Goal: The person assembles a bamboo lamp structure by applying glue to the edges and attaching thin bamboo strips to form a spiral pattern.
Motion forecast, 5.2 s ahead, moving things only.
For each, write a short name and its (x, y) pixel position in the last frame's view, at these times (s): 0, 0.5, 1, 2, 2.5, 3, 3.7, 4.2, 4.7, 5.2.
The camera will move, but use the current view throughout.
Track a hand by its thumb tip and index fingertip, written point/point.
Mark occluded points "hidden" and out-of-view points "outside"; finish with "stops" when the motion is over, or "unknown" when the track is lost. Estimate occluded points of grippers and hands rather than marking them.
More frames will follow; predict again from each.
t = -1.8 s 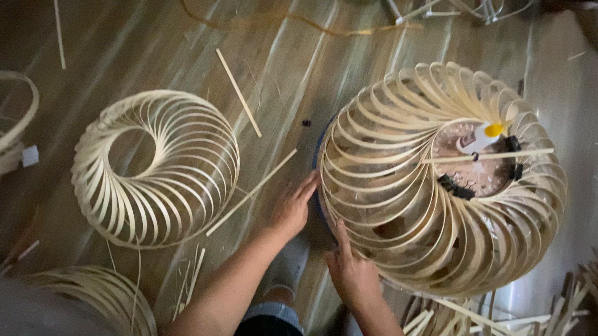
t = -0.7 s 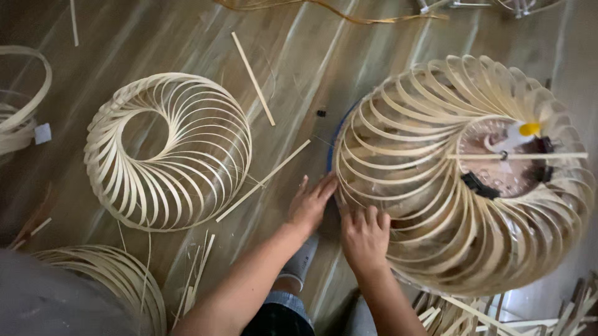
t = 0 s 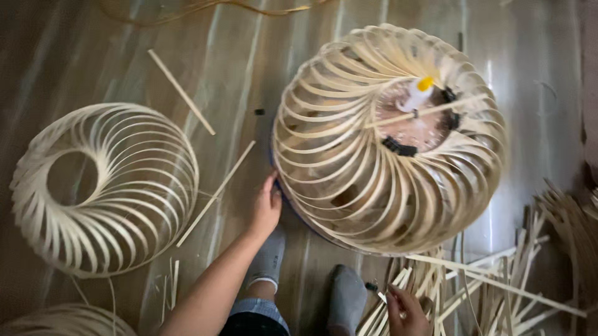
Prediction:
large spiral bamboo lampshade on a round mold: (390, 140) (395, 148) (402, 151) (408, 144) (415, 147) (415, 146) (430, 149) (442, 155) (446, 156) (462, 165)
small glue bottle with yellow nozzle: (418, 93) (418, 93) (432, 103) (421, 297) (423, 294) (411, 288) (419, 263) (420, 258) (406, 293) (405, 287)
left hand: (277, 193)/(274, 171) (276, 210)/(284, 183) (272, 212)/(285, 187) (275, 209)/(278, 183) (276, 210)/(283, 183) (277, 212)/(282, 180) (351, 267)/(378, 264) (353, 259)/(385, 247) (352, 258)/(385, 246) (349, 260)/(373, 249)
right hand: (388, 295)/(391, 285) (442, 187)/(449, 179) (412, 101)/(443, 85) (414, 300)/(428, 290) (417, 293)/(430, 285) (404, 287)/(417, 280) (407, 260)/(415, 258) (410, 251)/(419, 252) (395, 293)/(410, 285) (394, 286)/(412, 277)

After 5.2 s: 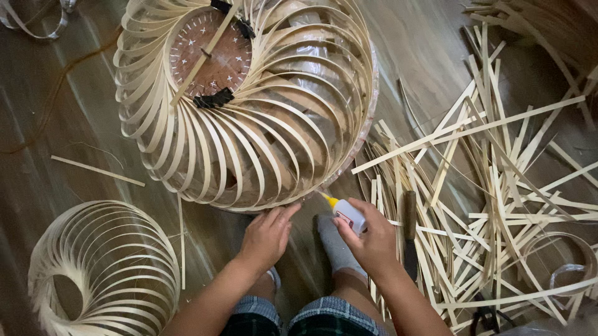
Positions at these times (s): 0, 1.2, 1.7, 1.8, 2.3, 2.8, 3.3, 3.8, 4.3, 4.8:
large spiral bamboo lampshade on a round mold: (245, 88) (241, 86) (246, 88) (241, 86) (218, 83) (221, 90) (229, 85) (229, 85) (222, 88) (225, 89)
small glue bottle with yellow nozzle: (348, 214) (355, 211) (362, 185) (357, 183) (359, 111) (357, 165) (359, 161) (354, 172) (349, 178) (341, 187)
left hand: (290, 226)/(299, 203) (284, 224)/(296, 199) (216, 224)/(218, 216) (210, 217)/(210, 207) (248, 223)/(251, 217) (246, 228)/(251, 222) (253, 231)/(259, 224) (248, 226)/(252, 219) (224, 222)/(223, 213) (228, 223)/(230, 212)
right hand: (336, 222)/(350, 200) (345, 217)/(355, 202) (362, 194)/(360, 175) (355, 192)/(357, 173) (359, 117)/(355, 105) (351, 167)/(360, 156) (351, 161)/(362, 153) (346, 172)/(356, 163) (341, 179)/(349, 171) (334, 187)/(343, 177)

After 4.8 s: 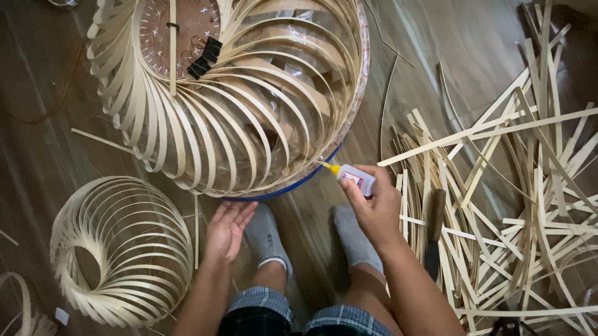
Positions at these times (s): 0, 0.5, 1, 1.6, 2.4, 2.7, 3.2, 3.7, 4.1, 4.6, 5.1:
large spiral bamboo lampshade on a round mold: (228, 63) (235, 61) (239, 56) (239, 56) (239, 56) (239, 56) (239, 56) (233, 51) (228, 55) (237, 48) (244, 57)
small glue bottle with yellow nozzle: (354, 179) (373, 173) (368, 176) (359, 182) (355, 185) (359, 182) (401, 164) (388, 167) (378, 179) (387, 175) (387, 175)
left hand: (235, 206)/(238, 195) (266, 206)/(275, 196) (266, 208)/(272, 196) (267, 208)/(272, 195) (266, 208)/(271, 196) (265, 208)/(270, 196) (293, 215)/(298, 193) (310, 195)/(320, 157) (304, 204)/(314, 168) (217, 205)/(213, 194) (207, 203)/(203, 185)
right hand: (346, 180)/(357, 168) (364, 173)/(377, 165) (360, 176)/(371, 167) (350, 184)/(360, 175) (346, 186)/(352, 179) (352, 183)/(358, 176) (392, 174)/(392, 168) (374, 179)/(380, 167) (374, 185)/(375, 166) (401, 134)/(401, 126) (381, 61)/(379, 62)

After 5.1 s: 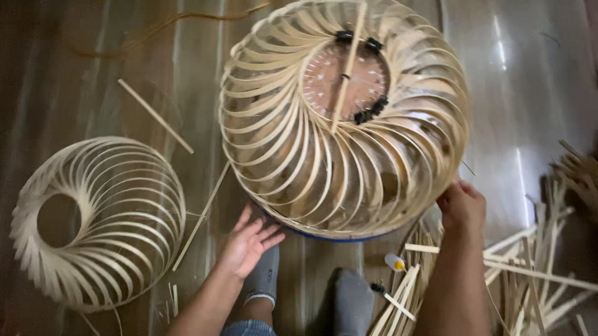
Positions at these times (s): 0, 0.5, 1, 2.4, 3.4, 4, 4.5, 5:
large spiral bamboo lampshade on a round mold: (344, 116) (345, 118) (347, 118) (323, 116) (327, 113) stops
left hand: (259, 221)/(252, 200) (237, 187)/(239, 180) (239, 194)/(243, 188) (345, 257)/(370, 232) (326, 255)/(350, 234) (326, 256)/(350, 235) (328, 255)/(351, 236) (331, 260)/(352, 239)
right hand: (453, 175)/(447, 174) (450, 187)/(445, 186) (448, 187)/(448, 187) (384, 225)/(385, 228) (370, 227)/(373, 230) (378, 233)/(374, 224) (374, 236)/(375, 229) (382, 239)/(384, 232)

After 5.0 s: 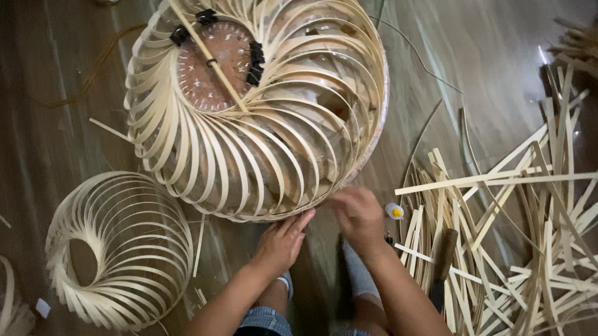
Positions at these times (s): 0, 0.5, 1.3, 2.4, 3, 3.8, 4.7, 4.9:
small glue bottle with yellow nozzle: (394, 211) (394, 211) (394, 211) (394, 211) (394, 211) (394, 211) (367, 231) (362, 225)
left hand: (302, 237)/(312, 210) (313, 233)/(320, 201) (316, 226)/(324, 195) (312, 231)/(320, 200) (314, 226)/(322, 195) (321, 225)/(327, 188) (321, 194)/(329, 182) (324, 186)/(321, 187)
right hand: (338, 202)/(335, 194) (339, 179)/(342, 179) (338, 178)/(341, 179) (337, 177)/(340, 181) (336, 176)/(340, 182) (421, 211)/(423, 206) (363, 238)/(368, 221) (355, 232)/(364, 214)

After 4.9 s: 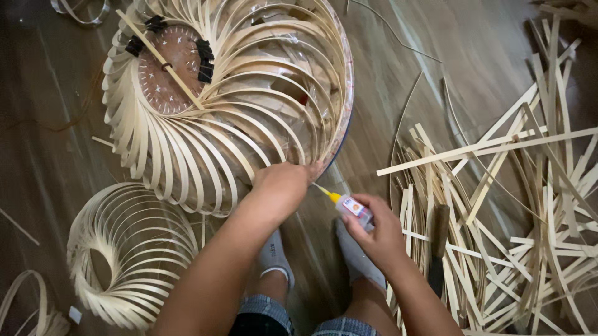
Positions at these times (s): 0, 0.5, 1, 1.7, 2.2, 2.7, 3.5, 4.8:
small glue bottle with yellow nozzle: (352, 209) (341, 201) (342, 206) (334, 207) (372, 201) (379, 197) stops
left hand: (310, 173)/(310, 173) (308, 172)/(316, 169) (316, 169)/(316, 171) (310, 175)/(317, 169) (317, 171)/(317, 174) (298, 180)/(324, 159) (298, 184)/(319, 160) (295, 218)/(308, 183)
right hand: (346, 216)/(354, 197) (334, 205)/(345, 190) (334, 210)/(345, 197) (327, 211)/(336, 198) (365, 213)/(369, 197) (374, 206)/(383, 188) (400, 202)/(408, 186) (327, 150)/(332, 153)

